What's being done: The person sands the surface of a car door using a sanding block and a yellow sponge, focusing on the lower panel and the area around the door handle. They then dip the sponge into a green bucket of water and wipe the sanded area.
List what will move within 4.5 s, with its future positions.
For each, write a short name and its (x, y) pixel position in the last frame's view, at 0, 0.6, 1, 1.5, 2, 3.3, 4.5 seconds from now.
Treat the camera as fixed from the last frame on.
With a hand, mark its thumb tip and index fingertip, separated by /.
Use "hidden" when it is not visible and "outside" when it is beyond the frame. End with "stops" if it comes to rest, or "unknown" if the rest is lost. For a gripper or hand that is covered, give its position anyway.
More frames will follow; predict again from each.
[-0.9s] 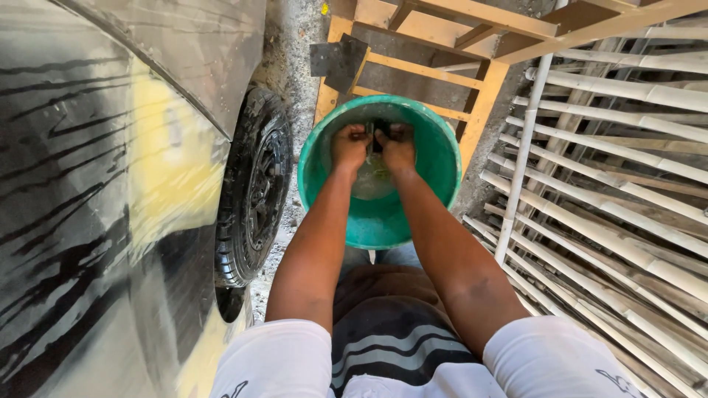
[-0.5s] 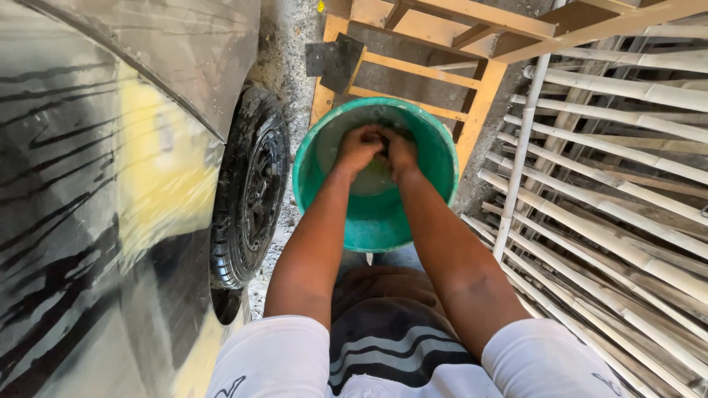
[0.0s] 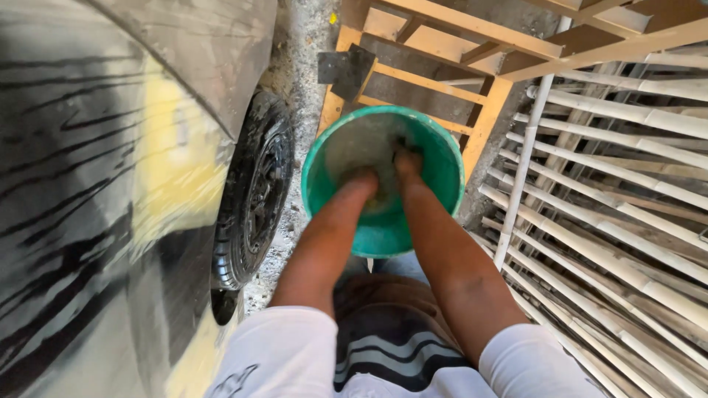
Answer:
yellow sponge cloth: (375, 201) (358, 193) (340, 185) (286, 243) (231, 359) hidden outside
black sanding block: (402, 146) (395, 158) (368, 178) (344, 240) (317, 310) outside outside
left hand: (385, 175)/(382, 162) (389, 179)/(386, 173) (350, 151)/(330, 143) (299, 211)/(293, 207) (268, 331)/(227, 305) unknown
right hand: (393, 143)/(397, 143) (391, 152)/(381, 152) (366, 156)/(358, 156) (306, 228)/(305, 221) (299, 298)/(306, 291) outside outside

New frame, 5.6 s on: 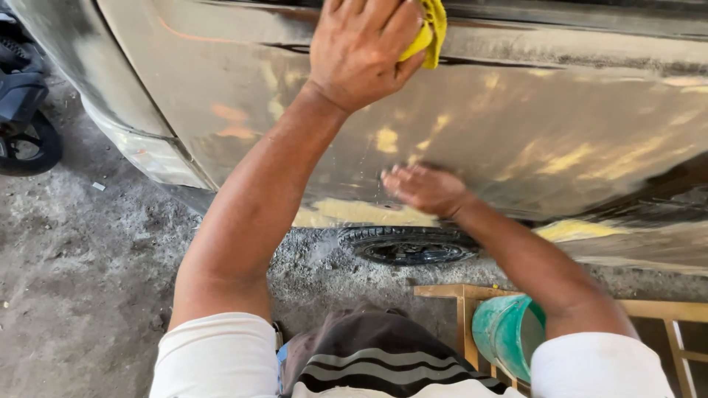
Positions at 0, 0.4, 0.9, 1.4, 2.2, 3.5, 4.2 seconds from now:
yellow sponge cloth: (425, 30) (413, 38) (424, 39) (638, 95) hidden (265, 35) (192, 57)
black sanding block: hidden hidden (465, 120) (500, 153) (513, 103) (362, 83) (301, 166)
left hand: (410, 48)/(414, 9) (398, 54)/(397, 19) (417, 52)/(413, 31) (622, 80)/(634, 63) unknown
right hand: (402, 182)/(391, 166) (416, 164)/(402, 157) (469, 141)/(460, 125) (508, 166)/(497, 156) (495, 142)/(491, 120) (370, 121)/(349, 103) (306, 169)/(289, 156)

